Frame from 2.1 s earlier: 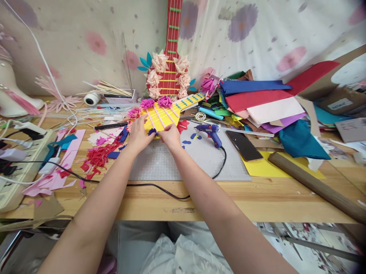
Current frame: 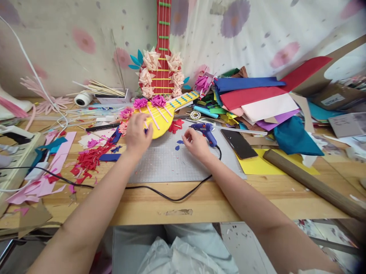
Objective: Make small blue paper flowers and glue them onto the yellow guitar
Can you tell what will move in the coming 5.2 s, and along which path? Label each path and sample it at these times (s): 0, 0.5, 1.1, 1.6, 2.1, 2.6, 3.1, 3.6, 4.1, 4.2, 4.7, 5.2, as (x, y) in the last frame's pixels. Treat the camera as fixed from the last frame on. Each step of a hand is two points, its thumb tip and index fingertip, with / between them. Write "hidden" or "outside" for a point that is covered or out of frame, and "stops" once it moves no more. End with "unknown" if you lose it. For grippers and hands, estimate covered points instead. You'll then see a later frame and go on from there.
blue hot glue gun: (205, 129) (205, 129) (205, 128) (207, 127) (194, 138) (194, 138) (193, 138) (195, 135) (204, 127) stops
small blue paper petal: (177, 148) (178, 147) (173, 142) (171, 140) (170, 142) (171, 142) (171, 142) (172, 143) (172, 141) (171, 140) (160, 140) (133, 133)
left hand: (153, 125)/(152, 118) (177, 148)/(179, 147) (174, 143)/(174, 141) (173, 142)/(169, 141) (172, 143)/(166, 142) (172, 144)/(166, 142) (172, 144)/(166, 142) (173, 144)/(168, 141) (173, 142)/(170, 142) (172, 141)/(169, 140) (161, 140)/(157, 140) (134, 134)/(131, 133)
right hand: (184, 137)/(184, 138) (199, 142)/(199, 142) (206, 134)/(214, 138) (199, 132)/(201, 135) (189, 144)/(193, 146) (189, 144)/(192, 145) (188, 144)/(190, 145) (190, 140)/(194, 146) (198, 131)/(204, 133) (200, 132)/(208, 131) (180, 143)/(186, 142) (170, 131)/(177, 128)

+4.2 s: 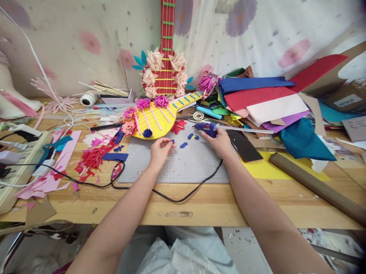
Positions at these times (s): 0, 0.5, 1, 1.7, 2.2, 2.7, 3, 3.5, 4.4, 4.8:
yellow paper guitar: (158, 119) (158, 119) (157, 120) (165, 125) (169, 127) stops
small blue paper petal: (173, 141) (161, 140) (135, 133) (148, 127) (156, 131) (160, 146) (161, 152) (158, 149) (159, 145) (164, 143)
left hand: (174, 141)/(171, 141) (163, 141)/(159, 140) (136, 134)/(133, 133) (149, 129)/(140, 122) (154, 133)/(155, 123) (160, 149)/(152, 138) (163, 153)/(153, 145) (156, 148)/(148, 143) (156, 144)/(155, 137) (158, 142)/(160, 135)
right hand: (202, 133)/(210, 132) (182, 144)/(188, 143) (172, 132)/(179, 129) (179, 135)/(184, 128) (183, 137)/(189, 129) (184, 138)/(189, 130) (185, 138)/(188, 129) (172, 149)/(173, 132) (167, 144)/(170, 129) (168, 145)/(171, 131)

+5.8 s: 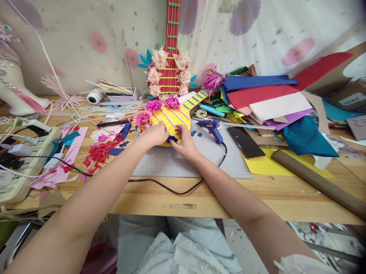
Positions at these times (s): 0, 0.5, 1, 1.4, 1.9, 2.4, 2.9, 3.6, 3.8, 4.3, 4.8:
blue hot glue gun: (212, 126) (212, 126) (212, 126) (212, 126) (212, 126) (212, 126) (212, 126) (212, 126) (212, 126) (212, 124) (207, 137)
left hand: (167, 131)/(164, 130) (166, 129)/(164, 130) (165, 115)/(164, 111) (189, 155)/(194, 154) (179, 146)/(183, 143) (183, 147)/(185, 138) (183, 143)/(183, 139) (184, 145)/(184, 144) (183, 144)/(183, 143) (182, 143)/(182, 142) (179, 143)/(180, 142)
right hand: (171, 141)/(174, 127) (169, 145)/(170, 127) (183, 139)/(180, 124) (200, 141)/(196, 135) (193, 141)/(187, 136) (193, 141)/(188, 135) (187, 146)/(186, 136) (189, 142)/(189, 136) (202, 143)/(204, 140) (205, 130)/(209, 132) (202, 144)/(203, 144)

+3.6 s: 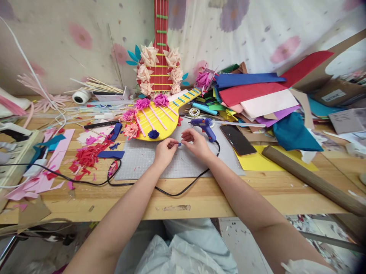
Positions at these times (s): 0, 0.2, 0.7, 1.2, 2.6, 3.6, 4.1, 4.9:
blue hot glue gun: (204, 124) (204, 124) (204, 122) (199, 136) (198, 136) (205, 131) (207, 126) (208, 127)
small blue paper petal: (179, 144) (178, 143) (177, 142) (175, 142) (174, 143) (175, 142) (176, 143) (169, 138)
left hand: (177, 145)/(178, 144) (176, 144)/(177, 143) (175, 143)/(175, 142) (173, 143)/(173, 142) (173, 144)/(173, 143) (173, 143)/(173, 143) (174, 144)/(172, 143) (168, 138)/(163, 140)
right hand: (182, 142)/(182, 136) (195, 142)/(197, 139) (198, 129)/(203, 131) (195, 144)/(197, 143) (193, 144)/(192, 141) (199, 137)/(201, 138) (201, 129)/(209, 130) (170, 141)/(174, 139)

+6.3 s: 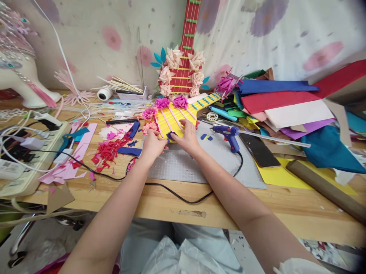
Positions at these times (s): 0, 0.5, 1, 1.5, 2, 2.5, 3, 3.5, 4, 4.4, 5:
small blue paper petal: (193, 155) (193, 155) (193, 155) (193, 155) (193, 155) (193, 155) (193, 155) (193, 154) (193, 153) (193, 148) (193, 145)
left hand: (168, 141)/(159, 134) (168, 140)/(160, 134) (168, 139)/(160, 132) (168, 138)/(162, 131) (169, 135)/(167, 132) (167, 132)/(166, 132) (161, 125)/(157, 123) (194, 152)/(196, 150) (193, 154)/(192, 153) (193, 151)/(189, 142) (193, 147)/(187, 141)
right hand: (173, 135)/(178, 121) (172, 135)/(177, 122) (172, 135)/(177, 123) (172, 134)/(177, 123) (173, 134)/(177, 123) (173, 134)/(177, 124) (175, 129)/(180, 123) (200, 145)/(199, 145) (197, 146)/(197, 148) (194, 149)/(195, 144) (197, 146)/(197, 141)

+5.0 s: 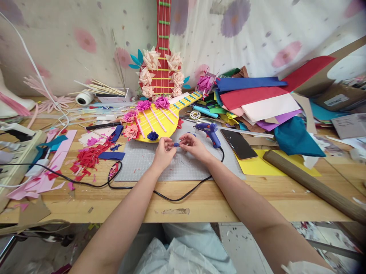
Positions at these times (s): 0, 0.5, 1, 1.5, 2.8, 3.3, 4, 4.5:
blue hot glue gun: (209, 129) (209, 129) (209, 129) (209, 129) (201, 136) (201, 136) (207, 127) (206, 127)
small blue paper petal: (176, 145) (178, 144) (177, 141) (178, 141) (177, 139) (178, 139) (179, 136) (172, 133)
left hand: (176, 146)/(170, 141) (178, 145)/(179, 141) (177, 141)/(178, 140) (178, 142)/(179, 144) (179, 139)/(179, 141) (180, 140)/(179, 142) (178, 137)/(178, 137) (172, 136)/(173, 135)
right hand: (180, 146)/(180, 140) (187, 140)/(186, 134) (181, 147)/(178, 135) (215, 135)/(220, 135) (196, 142)/(199, 145) (196, 142)/(200, 145) (201, 130)/(206, 135) (192, 139)/(197, 142)

